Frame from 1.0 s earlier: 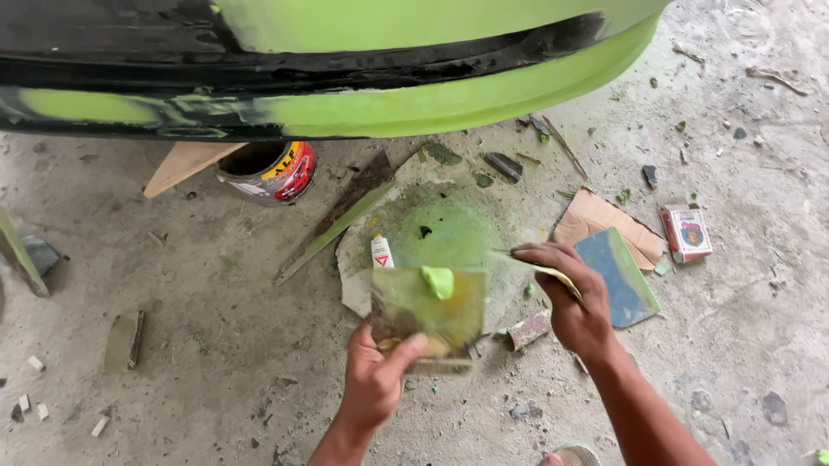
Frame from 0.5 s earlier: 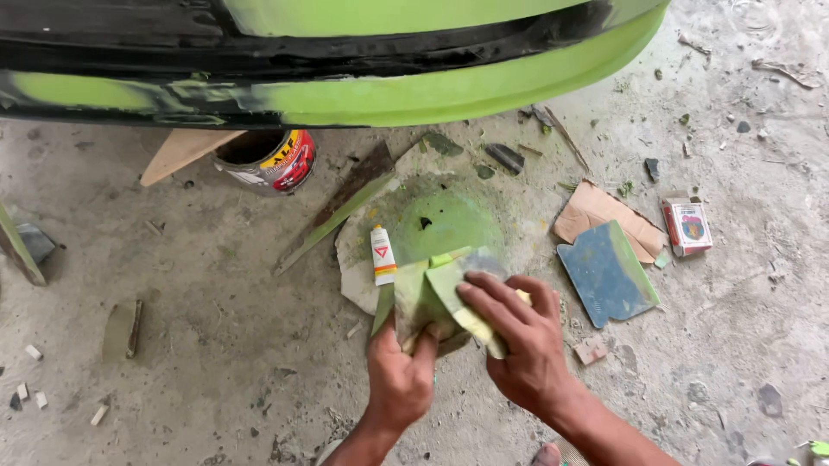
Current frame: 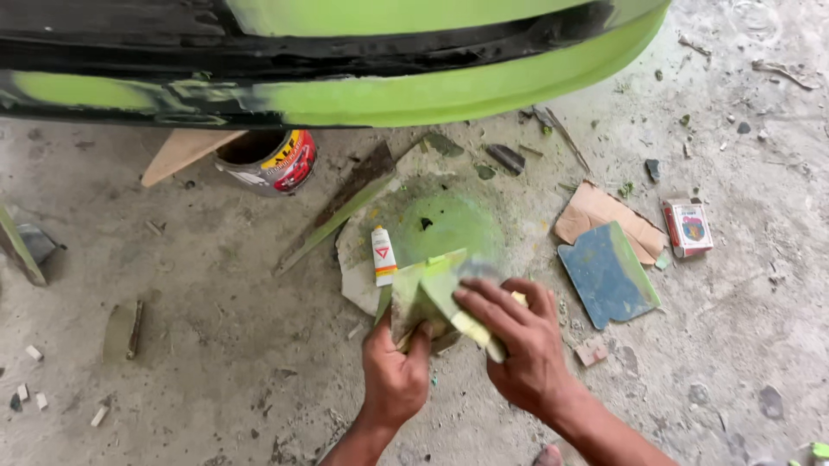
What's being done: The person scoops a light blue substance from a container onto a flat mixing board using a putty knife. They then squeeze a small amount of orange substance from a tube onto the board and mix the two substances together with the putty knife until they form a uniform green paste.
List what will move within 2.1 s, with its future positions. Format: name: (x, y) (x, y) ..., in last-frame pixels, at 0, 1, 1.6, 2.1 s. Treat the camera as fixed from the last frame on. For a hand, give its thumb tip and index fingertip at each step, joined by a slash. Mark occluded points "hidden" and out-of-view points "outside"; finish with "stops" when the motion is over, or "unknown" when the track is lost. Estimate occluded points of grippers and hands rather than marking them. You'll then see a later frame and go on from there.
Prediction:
stained square mixing board with green paste: (422, 307) (440, 328) (429, 312) (397, 301)
green-stained putty knife: (462, 308) (526, 258) (526, 282) (516, 282)
left hand: (431, 328)/(429, 296) (432, 349)/(434, 333) (419, 334)/(424, 315) (394, 327)/(393, 309)
right hand: (489, 321)/(463, 290) (536, 265)/(525, 261) (527, 294)/(501, 280) (527, 295)/(503, 284)

